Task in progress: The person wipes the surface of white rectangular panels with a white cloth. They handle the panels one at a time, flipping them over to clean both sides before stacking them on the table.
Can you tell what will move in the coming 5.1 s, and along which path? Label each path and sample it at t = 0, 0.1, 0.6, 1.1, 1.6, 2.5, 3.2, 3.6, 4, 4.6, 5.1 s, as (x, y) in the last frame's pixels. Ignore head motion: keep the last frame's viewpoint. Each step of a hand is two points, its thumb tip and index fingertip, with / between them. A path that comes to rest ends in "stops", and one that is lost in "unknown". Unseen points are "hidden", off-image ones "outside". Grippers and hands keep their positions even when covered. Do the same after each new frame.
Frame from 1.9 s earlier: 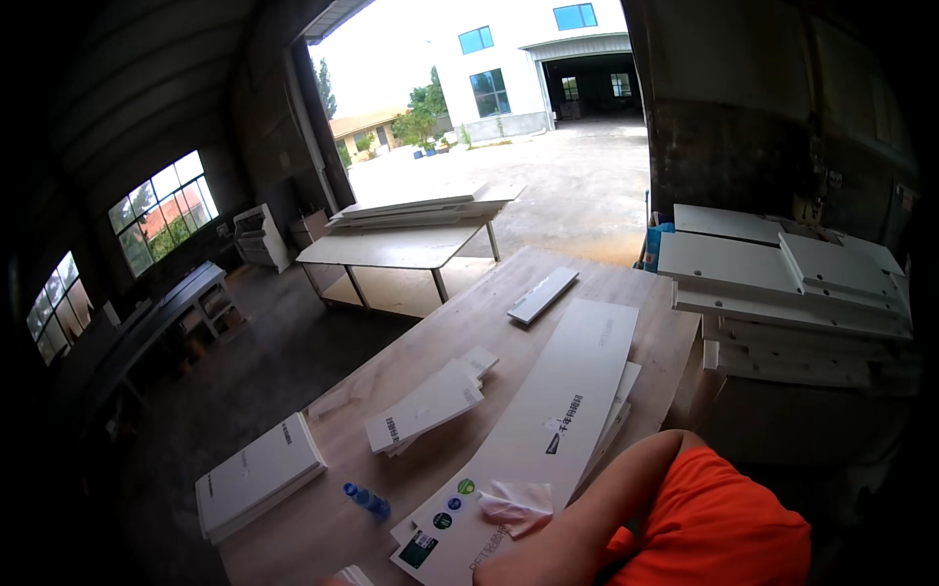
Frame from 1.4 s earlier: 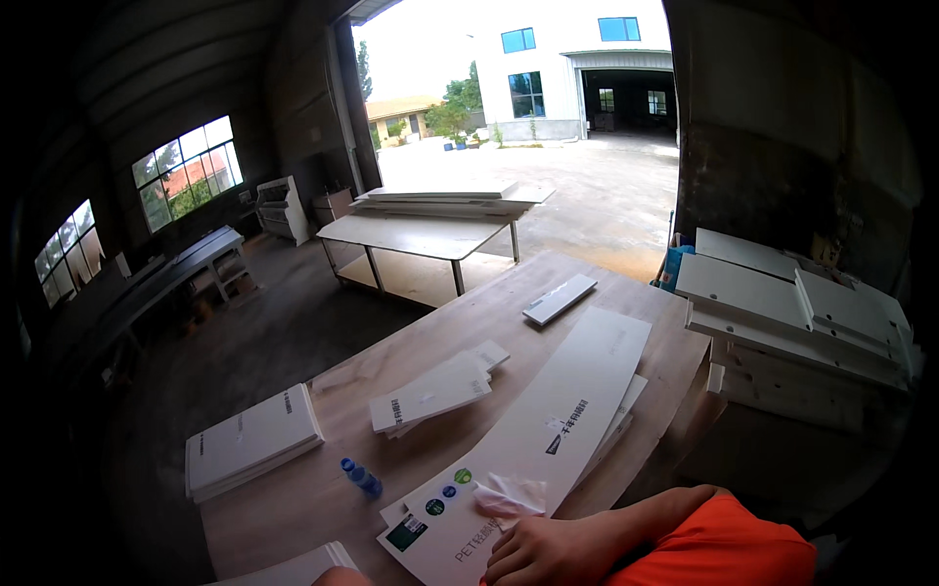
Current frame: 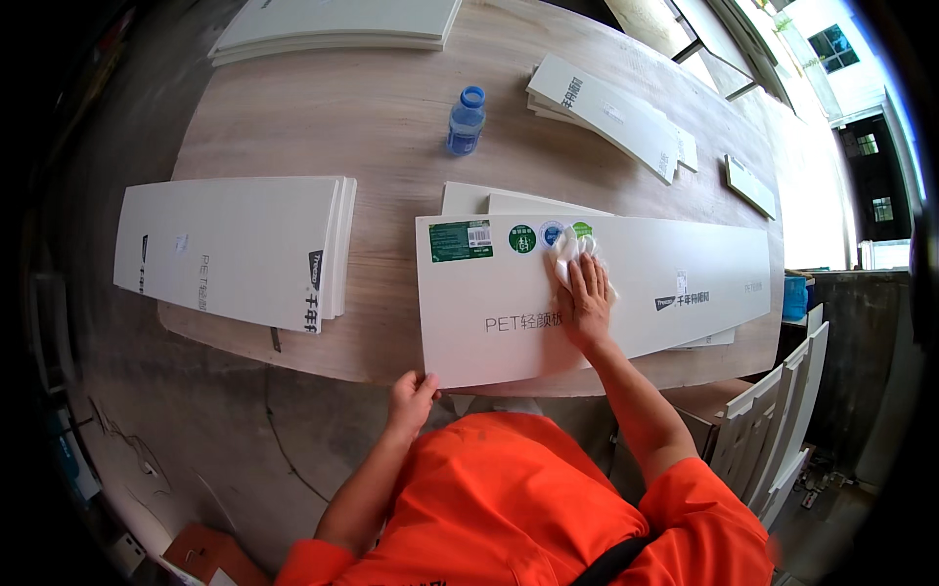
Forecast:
white cloth: (578, 261) (507, 284) (410, 288) (605, 215) (725, 242) (730, 316) (745, 317) (599, 336) (577, 361) (582, 354) (679, 316)
long white panel with green stickers: (624, 290) (618, 290) (616, 290) (581, 288) (577, 289) (577, 289) (577, 289) (577, 289) (567, 264) (571, 262) (598, 260)
left hand: (434, 376)/(436, 383) (436, 376)/(438, 382) (422, 372)/(423, 377) (401, 342)/(394, 332) (586, 267)/(589, 262) (578, 261)/(578, 256) (583, 261)/(584, 255) (592, 259)/(593, 254) (372, 210)/(353, 212) (356, 188)/(347, 217) (279, 207)/(300, 200)
right hand: (562, 294)/(567, 267) (514, 320)/(509, 292) (425, 299)/(408, 279) (585, 229)/(604, 208) (717, 233)/(728, 228) (721, 309)/(739, 316) (733, 312)/(745, 318) (575, 374)/(587, 345) (586, 369)/(589, 359) (601, 343)/(594, 344) (749, 311)/(706, 307)

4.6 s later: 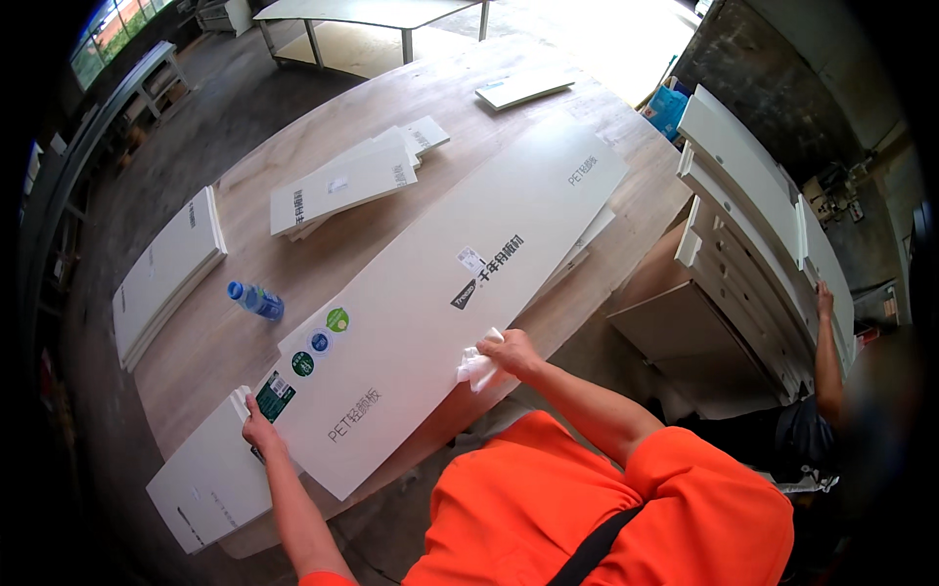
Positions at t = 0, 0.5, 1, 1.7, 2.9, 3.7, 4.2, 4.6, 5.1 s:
white cloth: (478, 362) (508, 266) (608, 262) (625, 318) (325, 353) (333, 457) (383, 466) (364, 457) (234, 287)
long white panel with green stickers: (445, 293) (435, 283) (506, 333) (503, 369) (445, 339) (429, 319) stops
blue bottle cap: hidden hidden (256, 465) (267, 368) stops
left hand: (243, 394)/(261, 411) (196, 441)/(209, 428) (227, 442)/(247, 449) (330, 487)/(342, 488) (379, 495)/(385, 482) (354, 528)/(363, 499) (378, 473)/(373, 460) (334, 456)/(367, 426) (328, 416)/(296, 416)
right hand: (477, 344)/(480, 347) (536, 204)/(520, 235) (601, 219)/(590, 223) (627, 271)/(614, 270) (349, 391)/(328, 353) (358, 450)/(338, 453) (378, 462)/(361, 455) (377, 467)/(354, 445) (236, 306)/(235, 294)

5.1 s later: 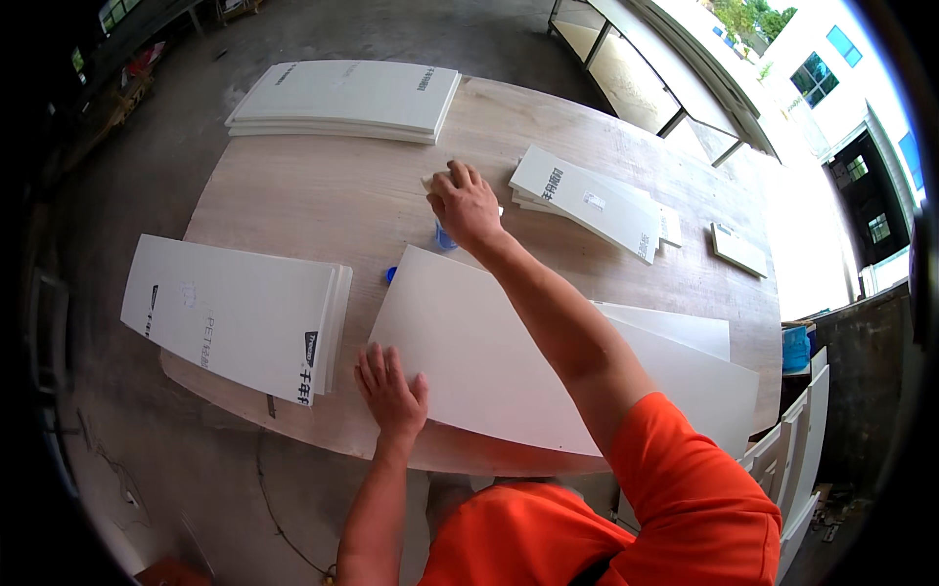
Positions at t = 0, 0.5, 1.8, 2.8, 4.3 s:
white cloth: (448, 190) (486, 186) (423, 297) (617, 435) (743, 408)
long white panel with green stickers: (572, 366) (572, 366) (572, 366) (569, 379) (582, 394)
small plastic bottle with blue label: (446, 230) (443, 221) (439, 212) stops
left hand: (417, 376)/(388, 349) (415, 380)/(384, 355) (413, 397)/(376, 373) (351, 352)/(327, 367) (520, 369)/(511, 331)
right hand: (432, 207)/(440, 196) (473, 175)/(478, 186) (386, 313)/(401, 273) (594, 446)/(628, 425) (728, 390)/(747, 398)

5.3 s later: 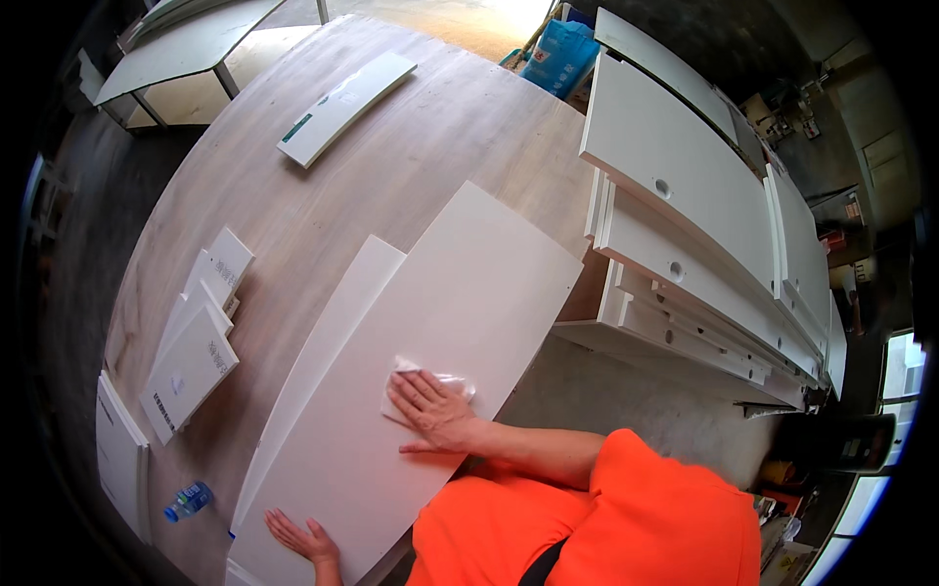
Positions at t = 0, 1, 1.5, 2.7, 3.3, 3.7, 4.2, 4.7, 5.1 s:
white cloth: (425, 391) (508, 271) (331, 432) (451, 412) (501, 379) (486, 481) outside outside outside
long white panel with green stickers: (411, 384) (411, 384) (411, 384) (355, 411) (358, 410) (336, 511) (304, 583) outside outside
left hand: (309, 519)/(274, 510) (310, 520)/(276, 513) (315, 517)/(279, 509) (315, 578)/outside (325, 576)/(319, 568) outside outside outside unknown
right hand: (411, 440)/(405, 381) (487, 296)/(492, 265) (334, 474)/(309, 436) (436, 423)/(434, 402) (496, 345)/(478, 345) (472, 456)/(454, 449) outside outside outside

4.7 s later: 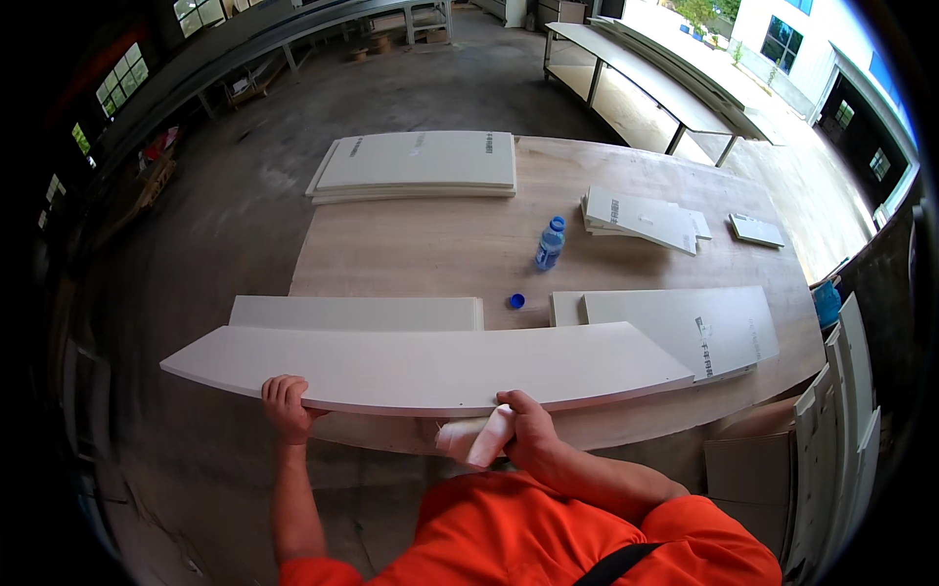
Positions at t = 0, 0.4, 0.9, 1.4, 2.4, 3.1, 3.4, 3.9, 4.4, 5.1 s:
white cloth: (477, 437) (360, 336) (351, 273) (435, 380) (609, 429) (678, 402) (699, 371) (684, 357) (682, 348) (648, 380)
long white panel with green stickers: (418, 368) (364, 300) (346, 268) (380, 270) (373, 261) stops
left hand: (337, 404)/(302, 386) (268, 312)/(244, 295) (270, 262)/(251, 254) (356, 224)/(341, 223) (587, 409)/(590, 403) (663, 389)/(667, 376) (676, 373)/(680, 359) (685, 360)/(680, 343) (680, 358)/(672, 347) (640, 375)/(637, 366)
right hand: (503, 391)/(497, 399) (386, 296)/(386, 307) (364, 232)/(367, 249) (454, 349)/(456, 360) (625, 441)/(623, 425) (724, 400)/(715, 392) (732, 368)/(728, 355) (709, 355)/(692, 356) (697, 376)/(692, 342) (671, 392)/(654, 357)

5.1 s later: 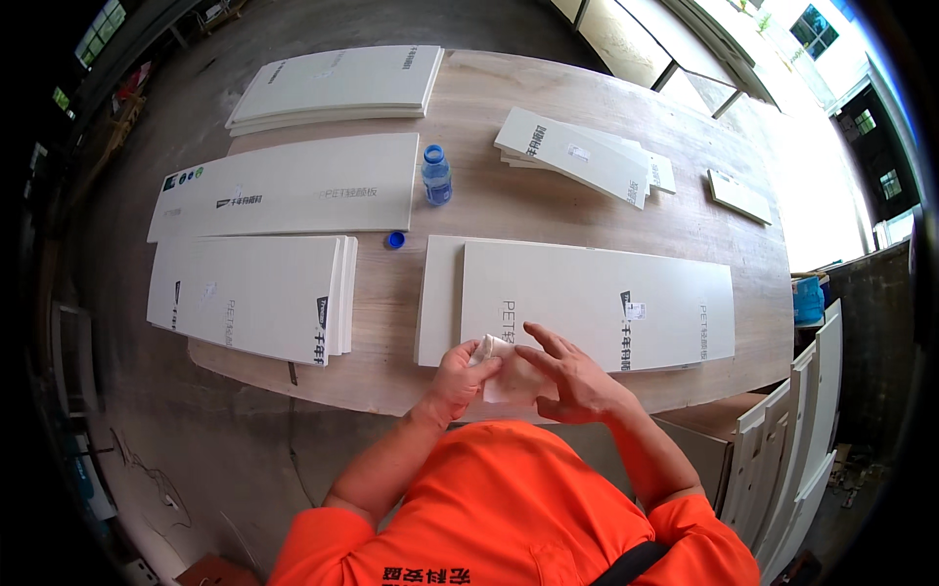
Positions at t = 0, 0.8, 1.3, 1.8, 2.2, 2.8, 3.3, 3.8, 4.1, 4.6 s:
white cloth: (508, 371) (441, 159) (512, 151) (474, 134) (472, 262) (651, 259) (718, 303) (630, 356) (454, 367) (684, 343)
small plastic bottle with blue label: (436, 176) (439, 185) (466, 174) stops
left hand: (501, 361)/(505, 347) (410, 388)/(415, 383) (409, 392)/(413, 388) (428, 399)/(434, 396) (444, 390)/(450, 388) (511, 306)/(503, 271) (499, 303)/(496, 268) (505, 301)/(501, 267) (476, 280)/(472, 258) (454, 358)/(437, 339)
right hand: (535, 396)/(515, 347) (430, 161)/(444, 154) (499, 149)/(503, 158) (460, 140)/(473, 134) (453, 273)/(472, 238) (638, 252)/(659, 242) (711, 300)/(727, 298) (614, 360)/(638, 342) (444, 384)/(441, 352) (681, 350)/(689, 336)

